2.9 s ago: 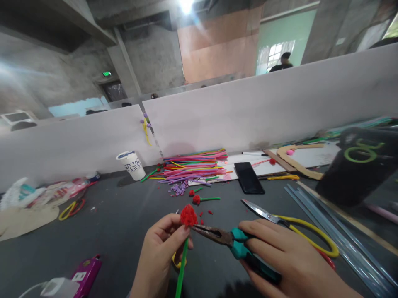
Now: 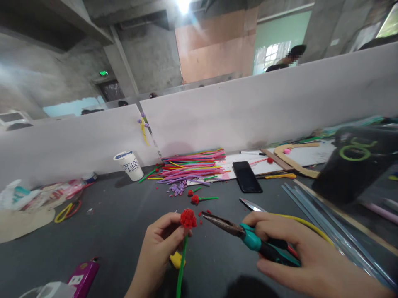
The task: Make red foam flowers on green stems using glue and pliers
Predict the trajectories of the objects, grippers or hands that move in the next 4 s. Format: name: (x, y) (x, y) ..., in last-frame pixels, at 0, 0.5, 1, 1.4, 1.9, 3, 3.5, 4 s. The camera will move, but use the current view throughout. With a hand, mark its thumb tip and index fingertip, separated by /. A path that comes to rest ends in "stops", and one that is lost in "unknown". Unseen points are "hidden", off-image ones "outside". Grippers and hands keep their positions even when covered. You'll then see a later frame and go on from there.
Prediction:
red flower on long green stem: (188, 222) (181, 215) (183, 188) (192, 179) (194, 179) (197, 185) (194, 182) (190, 178)
teal-handled pliers: (246, 234) (223, 241) (221, 244) hidden hidden (233, 221) stops
left hand: (190, 224)/(190, 227) (185, 214)/(183, 215) (188, 192)/(185, 190) (198, 183)/(197, 182) (199, 179)/(200, 180) (202, 189)/(204, 187) (200, 185)/(200, 186) (197, 181)/(195, 182)
right hand: (257, 255)/(264, 259) (238, 257)/(231, 256) (224, 250)/(227, 249) (188, 191)/(188, 189) (197, 192)/(194, 198) (197, 190)/(207, 187) (196, 184)/(205, 182) (191, 184)/(196, 193)

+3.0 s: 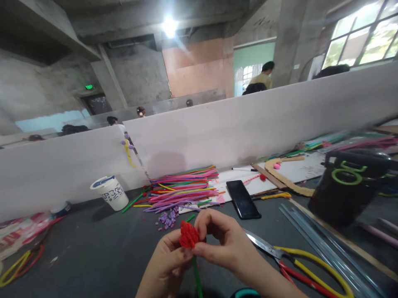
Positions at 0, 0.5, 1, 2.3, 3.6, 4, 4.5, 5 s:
red flower on long green stem: (189, 238) (186, 232) (180, 221) (185, 237) (185, 225) (186, 223) (154, 219) (165, 239)
left hand: (196, 248)/(199, 237) (194, 239)/(193, 233) (189, 228)/(187, 226) (191, 237)/(193, 235) (183, 227)/(183, 228) (186, 228)/(188, 227) (160, 223)/(162, 224) (170, 242)/(168, 246)
right hand: (189, 250)/(202, 240) (189, 239)/(200, 229) (182, 230)/(190, 241) (193, 234)/(200, 237) (180, 230)/(177, 223) (181, 231)/(177, 224) (184, 241)/(180, 234) (195, 260)/(194, 247)

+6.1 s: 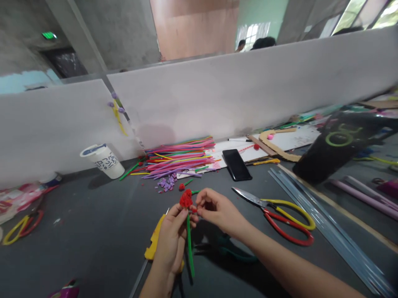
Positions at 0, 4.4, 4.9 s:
red flower on long green stem: (186, 204) (168, 176) (146, 170)
yellow hot glue gun: (155, 243) hidden (211, 199)
left hand: (192, 207)/(191, 206) (176, 182)/(175, 184) (156, 178)/(153, 181)

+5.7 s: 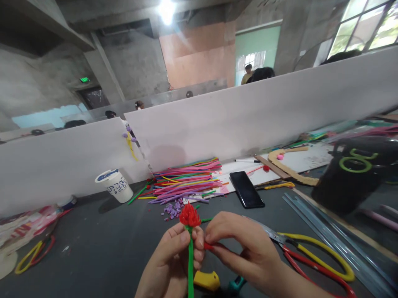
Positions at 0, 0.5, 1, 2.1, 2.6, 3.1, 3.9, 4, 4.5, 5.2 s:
red flower on long green stem: (190, 219) (195, 220) (207, 223) (200, 233) (199, 238) (200, 237) stops
small red foam petal: (208, 246) (212, 238) (215, 231) hidden hidden hidden hidden hidden hidden hidden
left hand: (195, 229)/(197, 237) (203, 230)/(202, 237) (216, 235)/(214, 232) (207, 230)/(203, 234) (203, 240)/(203, 237) (202, 240)/(203, 236) (205, 242)/(206, 236) (204, 241)/(206, 235) stops
right hand: (211, 247)/(207, 250) (217, 252)/(206, 256) (219, 232)/(218, 237) (226, 235)/(224, 238) (211, 245)/(214, 246) (210, 243)/(216, 247) stops

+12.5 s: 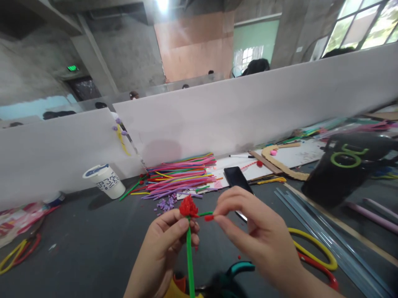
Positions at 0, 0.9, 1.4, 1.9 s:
red flower on long green stem: (189, 210) (197, 216) (198, 219) (189, 228)
left hand: (196, 217)/(196, 222) (206, 227)/(203, 233) (205, 227)/(202, 233) (195, 232)/(195, 234)
right hand: (217, 212)/(217, 222) (211, 221)/(205, 228) (214, 223)/(206, 230) (203, 238)/(205, 246)

